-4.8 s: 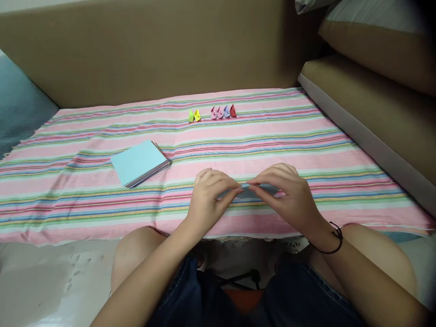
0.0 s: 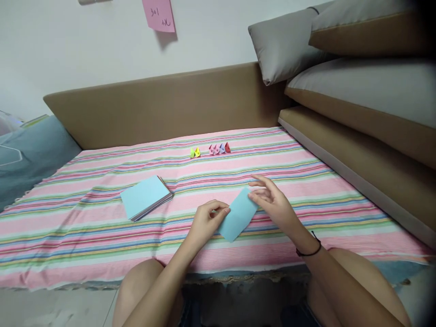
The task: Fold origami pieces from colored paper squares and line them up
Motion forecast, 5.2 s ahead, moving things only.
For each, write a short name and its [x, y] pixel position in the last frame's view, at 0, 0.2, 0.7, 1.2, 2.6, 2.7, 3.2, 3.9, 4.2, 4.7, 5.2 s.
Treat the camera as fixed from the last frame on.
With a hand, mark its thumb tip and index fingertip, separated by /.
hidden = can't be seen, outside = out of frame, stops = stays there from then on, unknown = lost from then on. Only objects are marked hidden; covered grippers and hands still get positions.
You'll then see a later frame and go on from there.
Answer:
light blue paper sheet: [239, 213] [240, 218] [235, 194] [229, 193] [239, 205] [237, 206] [235, 206] [235, 202] [232, 206] [232, 197] [232, 199]
left hand: [231, 209]/[232, 211] [231, 211]/[233, 213] [223, 202]/[216, 189] [217, 199]/[207, 183] [225, 200]/[229, 202] [226, 200]/[231, 204] [227, 203]/[227, 207] [222, 198]/[226, 204] [220, 192]/[239, 199] [219, 199]/[215, 196] [217, 198]/[216, 197]
right hand: [249, 194]/[249, 179] [249, 201]/[246, 197] [261, 193]/[257, 191] [258, 197]/[251, 196] [247, 203]/[243, 205] [246, 204]/[241, 207] [244, 209]/[237, 210] [245, 206]/[239, 202] [248, 206]/[247, 197] [253, 198]/[258, 176] [251, 201]/[247, 191]

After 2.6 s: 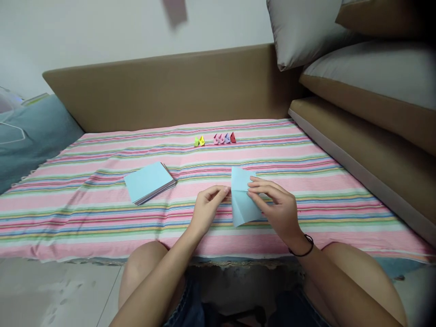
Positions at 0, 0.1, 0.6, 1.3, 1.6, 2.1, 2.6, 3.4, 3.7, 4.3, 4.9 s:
light blue paper sheet: [244, 194] [243, 195] [240, 194] [240, 191] [237, 194] [237, 186] [238, 188] [243, 191] [242, 187] [239, 192] [257, 208]
left hand: [231, 188]/[234, 190] [232, 189]/[235, 193] [232, 192]/[231, 195] [228, 186]/[231, 193] [225, 180]/[244, 188] [224, 187]/[220, 184] [223, 186]/[220, 185] [220, 186]/[221, 187] [221, 186]/[221, 183] [226, 193]/[228, 191] [234, 207]/[230, 212]
right hand: [252, 193]/[249, 194] [252, 194]/[247, 196] [249, 199]/[242, 199] [250, 196]/[245, 191] [253, 196]/[254, 186] [258, 188]/[265, 166] [257, 190]/[253, 181] [260, 185]/[257, 183] [260, 184]/[256, 177] [256, 191]/[255, 190] [266, 183]/[275, 196]

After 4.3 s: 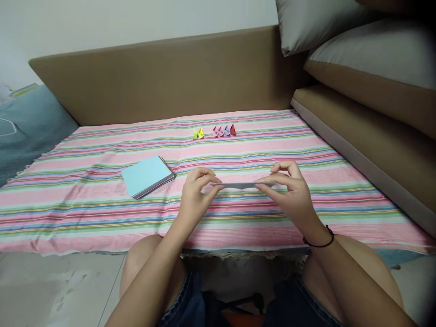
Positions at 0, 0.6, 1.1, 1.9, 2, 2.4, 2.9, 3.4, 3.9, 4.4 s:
light blue paper sheet: [239, 185] [257, 202] [243, 212] [231, 204] [232, 204] [234, 208] [232, 204] stops
left hand: [226, 187]/[228, 185] [234, 201]/[229, 206] [241, 202]/[237, 207] [209, 201]/[224, 198] [215, 207]/[228, 200] [241, 229]/[238, 209] [236, 218]/[239, 213] [235, 211]/[235, 215] [239, 219]/[242, 206] [233, 219]/[240, 206]
right hand: [257, 184]/[256, 183] [267, 177]/[276, 189] [249, 188]/[256, 200] [239, 223]/[238, 226] [239, 223]/[238, 227] [254, 217]/[250, 223] [246, 207]/[246, 212] [245, 201]/[245, 203] [242, 198]/[243, 200] [242, 199]/[243, 200]

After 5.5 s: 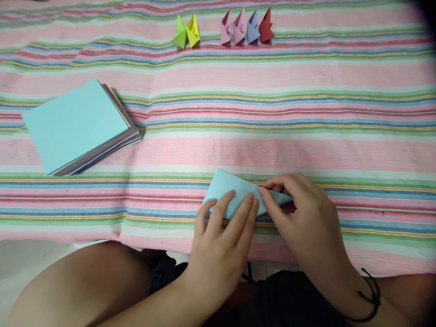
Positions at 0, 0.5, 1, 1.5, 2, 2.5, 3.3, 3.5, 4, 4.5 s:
left hand: [244, 225]/[256, 201] [241, 227]/[258, 203] [244, 230]/[254, 214] [246, 228]/[256, 212] [246, 228]/[260, 211] [245, 227]/[259, 208] stops

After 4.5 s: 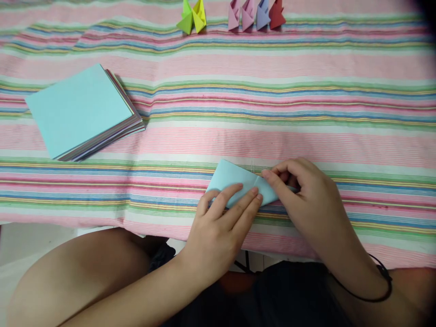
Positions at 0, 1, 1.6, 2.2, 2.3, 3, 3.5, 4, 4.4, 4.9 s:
light blue paper sheet: [246, 184] [251, 187] [255, 192] [249, 192] [249, 193] [246, 186] stops
left hand: [249, 216]/[262, 198] [250, 196]/[261, 184] [251, 204]/[258, 190] [240, 216]/[260, 191] [243, 218]/[260, 192] [244, 227]/[259, 206] [268, 239]/[259, 205] [263, 240]/[250, 211] [253, 246]/[248, 223] [260, 240]/[248, 212]

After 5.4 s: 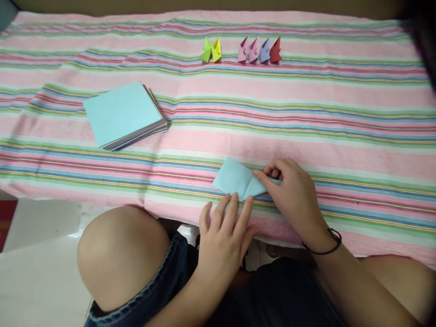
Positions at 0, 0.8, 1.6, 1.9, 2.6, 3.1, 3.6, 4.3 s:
light blue paper sheet: [243, 181] [244, 178] [244, 176] [254, 177] [265, 196] [265, 200] stops
left hand: [253, 225]/[248, 202] [248, 210]/[252, 197] [255, 200]/[262, 186] [265, 184]/[257, 168] [279, 186]/[275, 178] [278, 187]/[275, 180] [280, 185]/[279, 181] [277, 190]/[275, 187]
right hand: [257, 172]/[267, 179] [256, 171]/[266, 178] [277, 185]/[280, 187] [281, 185]/[283, 190] [277, 181]/[275, 181] [279, 183]/[273, 179] [278, 186]/[276, 182] [284, 179]/[279, 181]

